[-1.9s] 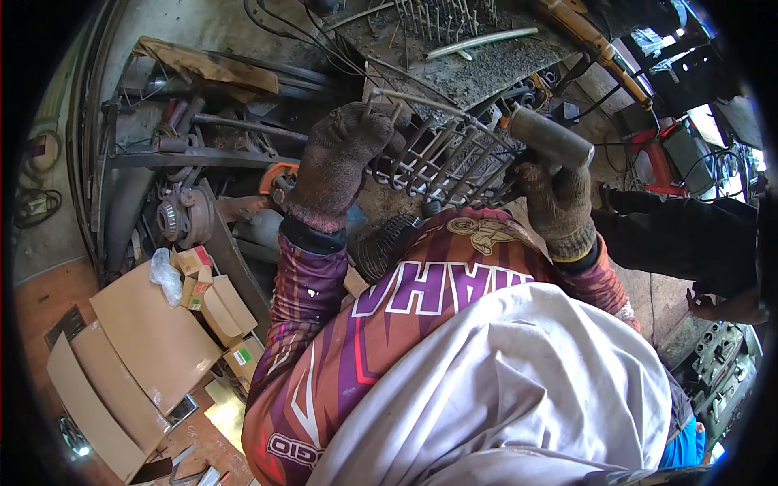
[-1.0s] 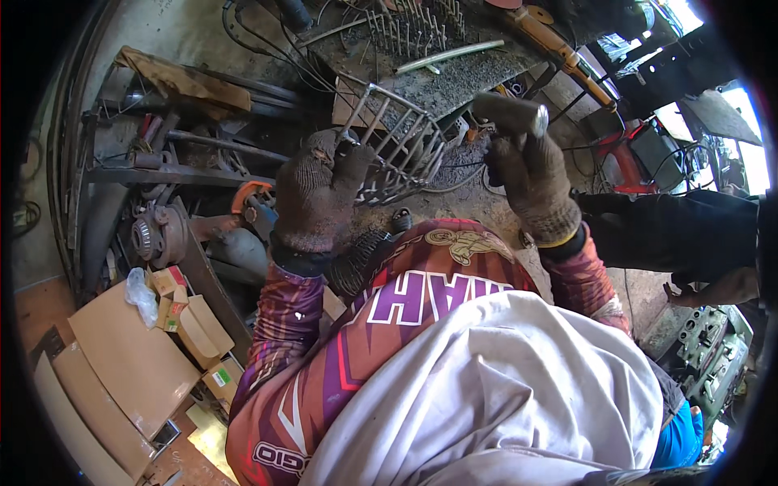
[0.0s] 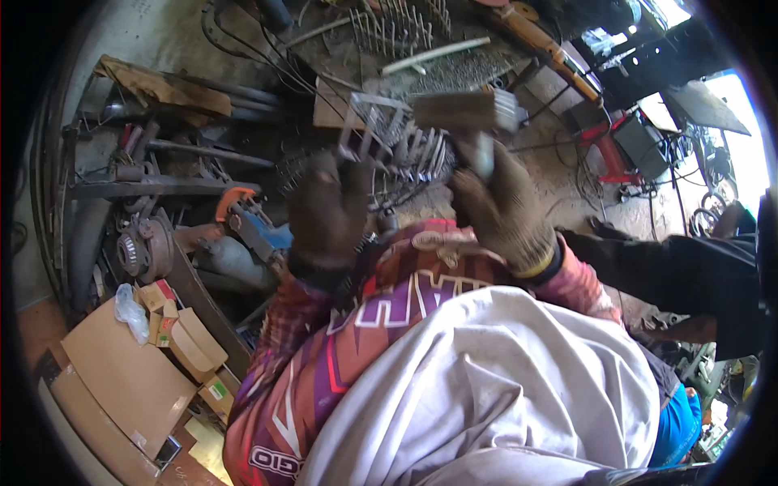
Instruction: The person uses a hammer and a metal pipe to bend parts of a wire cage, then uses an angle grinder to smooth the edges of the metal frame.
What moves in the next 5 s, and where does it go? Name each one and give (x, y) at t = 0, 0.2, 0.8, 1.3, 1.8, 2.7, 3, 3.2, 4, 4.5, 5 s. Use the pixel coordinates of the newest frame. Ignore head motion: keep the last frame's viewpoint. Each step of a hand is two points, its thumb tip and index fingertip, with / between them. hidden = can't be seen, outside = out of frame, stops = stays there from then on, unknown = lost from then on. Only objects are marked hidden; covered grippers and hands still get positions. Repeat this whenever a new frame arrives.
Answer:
welded wire cage: (391, 143) (393, 147) (417, 161) (422, 159) (427, 160) (422, 170) (427, 170) (430, 171) (419, 169) (467, 113) (490, 155)
metal-handled hammer: (480, 146) (526, 151) (512, 123) (512, 124) (508, 123) (503, 123) (504, 125) (506, 126) (425, 100) (555, 50) (604, 144)
left hand: (380, 180)/(362, 175) (371, 169)/(352, 170) (390, 169)/(378, 173) (396, 175)/(386, 171) (408, 188)/(401, 174) (397, 165)/(410, 151) (407, 166)/(419, 151) (407, 165)/(423, 150) (410, 159)/(407, 146) (421, 67)/(429, 91) (466, 8)/(500, 70)
right hand: (455, 181)/(462, 146) (493, 173)/(488, 136) (493, 138)/(485, 128) (493, 138)/(486, 118) (491, 137)/(486, 116) (486, 150)/(491, 121) (487, 149)/(494, 123) (490, 151)/(497, 125) (441, 116)/(449, 85) (546, 65)/(539, 36) (590, 151)/(584, 130)

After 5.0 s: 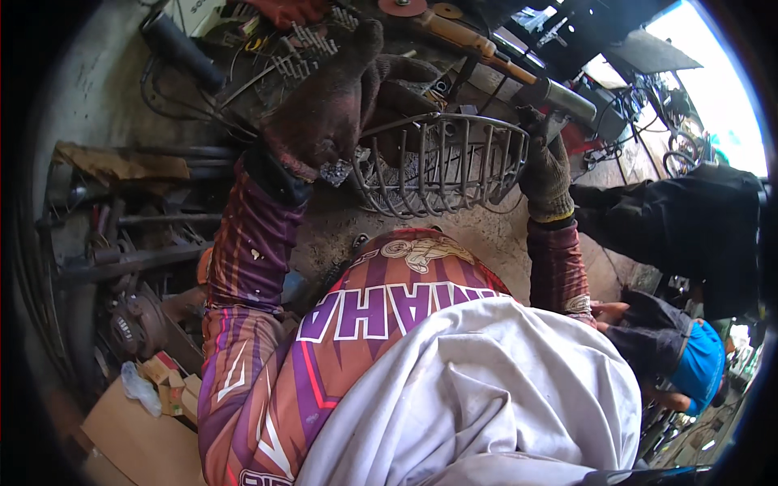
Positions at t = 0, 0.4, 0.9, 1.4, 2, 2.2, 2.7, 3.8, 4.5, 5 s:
welded wire cage: (440, 164) (452, 167) (426, 167) (372, 143) (456, 142) (446, 144) (386, 106) (351, 88) stops
metal-handled hammer: (550, 124) (573, 147) (448, 92) (409, 96) (528, 126) (519, 121) (389, 34) (434, 56) (472, 168) (454, 168)
slightly bent silver pipe: (372, 81) (372, 81) (372, 81) (372, 81) (368, 71) (360, 77) (221, 143) (227, 152) (247, 140) (278, 133)
left hand: (370, 32)/(422, 82) (460, 67)/(469, 90) (396, 155)/(393, 146) (296, 113)/(297, 106) (359, 87)/(359, 81) (360, 75)/(357, 71) (238, 131)/(238, 115) (237, 149)/(240, 135) (223, 137)/(221, 130) (278, 126)/(259, 115)
right hand: (536, 135)/(526, 115) (547, 155)/(545, 133) (450, 126)/(446, 91) (416, 125)/(418, 84) (508, 137)/(521, 118) (501, 134)/(513, 114) (387, 54)/(374, 24) (413, 71)/(428, 54) (458, 169)/(458, 165) (440, 174)/(441, 168)

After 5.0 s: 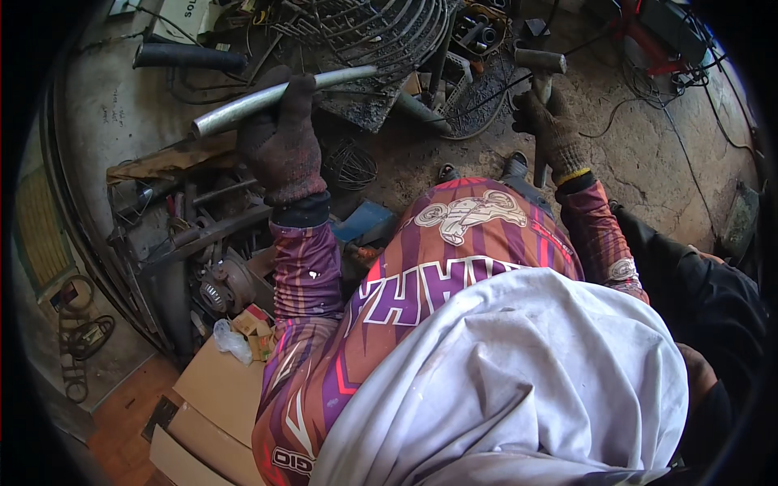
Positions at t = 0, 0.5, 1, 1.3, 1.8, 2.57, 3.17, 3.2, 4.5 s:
metal-handled hammer: (541, 87) (541, 93) (529, 93) (528, 97) (537, 64) outside outside outside outside
slightly bent silver pipe: (284, 92) (316, 87) (366, 114) (355, 93) (366, 29) (351, 17) (363, 12) stops
left hand: (304, 79)/(284, 73) (356, 77)/(323, 65) (396, 108)/(369, 82) (401, 88)/(367, 71) (402, 46)/(374, 38) (387, 24)/(364, 27) (400, 18)/(381, 14) (393, 21)/(374, 19) (383, 24)/(365, 25)
right hand: (525, 95)/(526, 88) (525, 102)/(524, 98) (514, 107)/(513, 100) (511, 110)/(511, 104) (509, 104)/(503, 55) (409, 22)/outside outside outside outside

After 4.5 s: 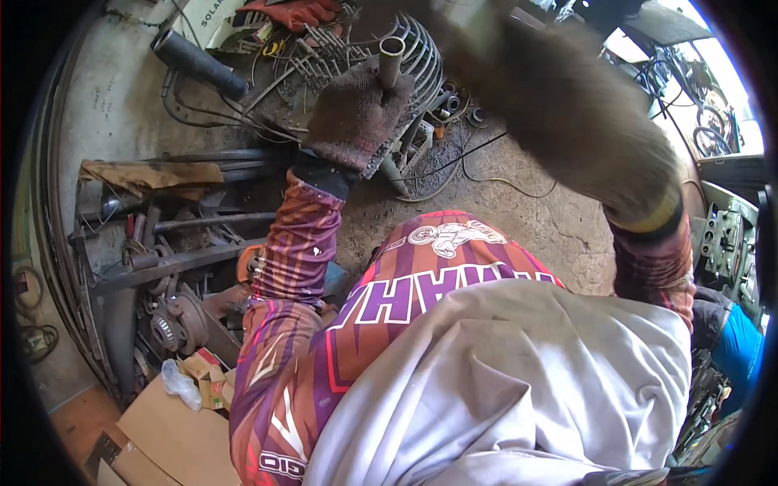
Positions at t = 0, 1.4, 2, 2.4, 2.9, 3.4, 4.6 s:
metal-handled hammer: (452, 18) (499, 111) (486, 120) (460, 86) (416, 93) (401, 128) (477, 53)
slightly bent silver pipe: (389, 70) (272, 115) (351, 86) (361, 86) (369, 78) (364, 90) (315, 79)
left hand: (403, 84)/(386, 82) (278, 94)/(279, 91) (385, 92)/(372, 85) (394, 93)/(379, 89) (398, 86)/(378, 88) (394, 86)/(379, 85) (333, 66)/(307, 71)
right hand: (448, 56)/outside (493, 118)/(487, 129) (480, 131)/(479, 139) (457, 112)/(449, 89) (447, 100)/(422, 35) (443, 79)/(427, 20) (468, 61)/(472, 60)

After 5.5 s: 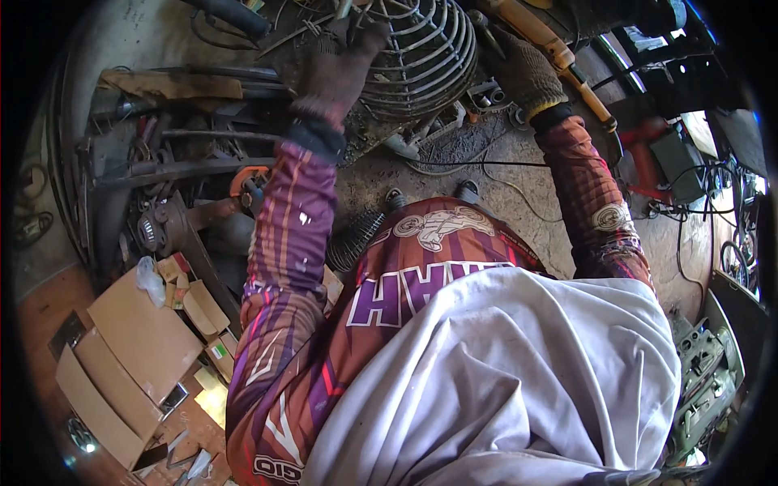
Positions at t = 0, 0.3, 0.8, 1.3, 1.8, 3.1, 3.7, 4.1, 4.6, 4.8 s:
welded wire cage: (407, 55) (394, 52) (283, 67) (191, 122) (177, 241) (309, 213) (297, 202) (294, 200) (290, 200) (284, 199)
metal-handled hammer: (491, 39) (495, 44) (471, 54) stops
left hand: (371, 26)/(364, 28) (294, 18)/(308, 22) (220, 94)/(234, 81) (225, 109)/(228, 106) (199, 167)/(205, 95) (231, 183)/(242, 160) (243, 188)/(243, 183) (236, 183)/(239, 180) (239, 203)/(242, 170) (240, 191)/(239, 168)
right hand: (486, 47)/(486, 25) (487, 50)/(484, 32) (439, 41)/(436, 18) (316, 107)/(293, 42) (270, 145)/(238, 115) (355, 222)/(327, 169) (360, 184)/(346, 145) (356, 190)/(340, 161) (350, 188)/(338, 148) (340, 184)/(332, 137)

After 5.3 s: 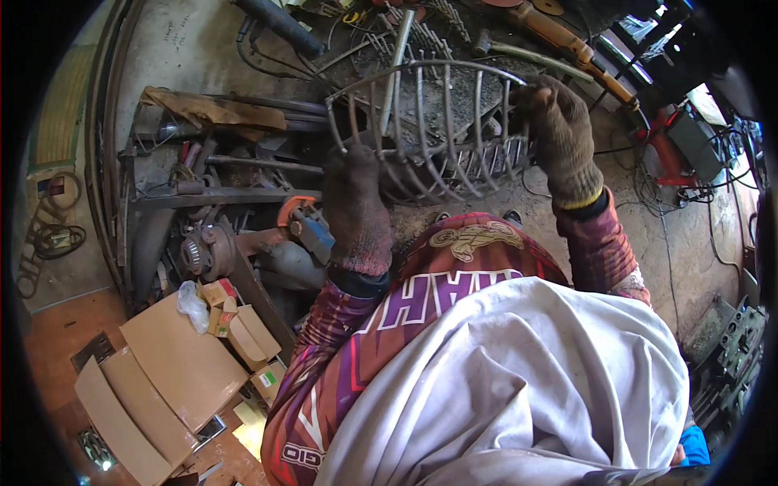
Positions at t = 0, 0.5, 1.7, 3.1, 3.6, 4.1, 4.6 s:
welded wire cage: (432, 131) (493, 127) (486, 93) (445, 71) stops
slightly bent silver pipe: (394, 70) (394, 70) (315, 89) (338, 80) (349, 69) (337, 81) (345, 70)
left hand: (362, 155)/(366, 146) (435, 181)/(439, 158) (349, 90)/(359, 94) (371, 90)/(374, 81) (386, 88)/(383, 71) (384, 95)/(380, 79) (390, 89)/(386, 77)
right hand: (535, 94)/(510, 98) (579, 89)/(568, 76) (491, 41)/(492, 36) (508, 8)/outside (536, 44)/(542, 26) (523, 56)/(522, 36) (527, 56)/(529, 43)

